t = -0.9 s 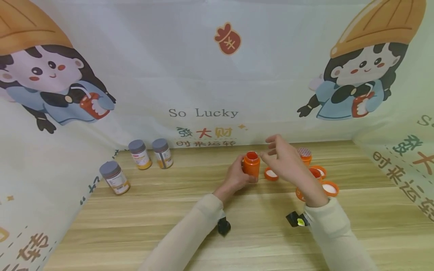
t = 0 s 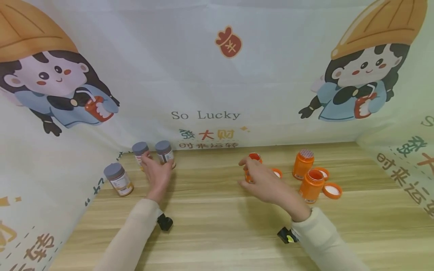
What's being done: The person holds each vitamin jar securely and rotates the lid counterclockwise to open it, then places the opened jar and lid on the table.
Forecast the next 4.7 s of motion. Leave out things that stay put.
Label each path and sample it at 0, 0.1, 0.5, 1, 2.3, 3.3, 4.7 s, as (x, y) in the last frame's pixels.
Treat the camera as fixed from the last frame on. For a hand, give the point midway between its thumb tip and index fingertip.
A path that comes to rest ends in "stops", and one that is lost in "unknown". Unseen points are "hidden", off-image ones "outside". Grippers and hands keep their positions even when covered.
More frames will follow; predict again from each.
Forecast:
gray vitamin jar with white label: (167, 157) (167, 157) (165, 158) (166, 158) (222, 188) (232, 202) (231, 204)
gray lid with orange interior: (163, 147) (163, 147) (163, 147) (163, 148) (225, 175) (238, 187) (238, 189)
left hand: (160, 154) (161, 154) (164, 151) (166, 150) (226, 183) (236, 198) (234, 204)
right hand: (232, 170) (232, 171) (230, 174) (229, 175) (229, 173) (231, 187) (231, 190)

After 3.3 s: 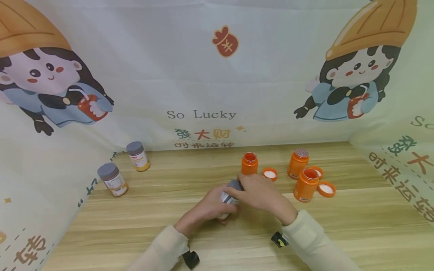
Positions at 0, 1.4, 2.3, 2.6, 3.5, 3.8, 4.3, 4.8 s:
left hand: (233, 197) (231, 203) stops

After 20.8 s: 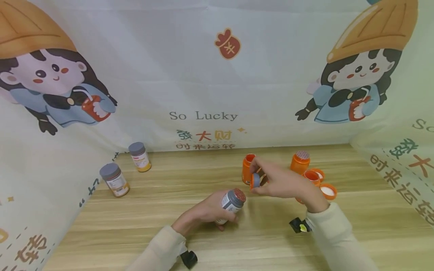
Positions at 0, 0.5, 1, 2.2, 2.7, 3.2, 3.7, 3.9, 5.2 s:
gray vitamin jar with white label: (230, 205) (232, 204) (246, 190) (257, 193) stops
gray lid with orange interior: (256, 181) (274, 165) (280, 167) (279, 173) (277, 179) (274, 185) (273, 188) (273, 190) (280, 197)
left hand: (232, 207) (237, 201) (245, 183) (254, 189) (239, 186) (205, 171) (187, 156) (172, 149) (120, 163)
right hand: (244, 179) (258, 166) (263, 167) (266, 174) (265, 181) (261, 187) (265, 194) (265, 195) (261, 169)

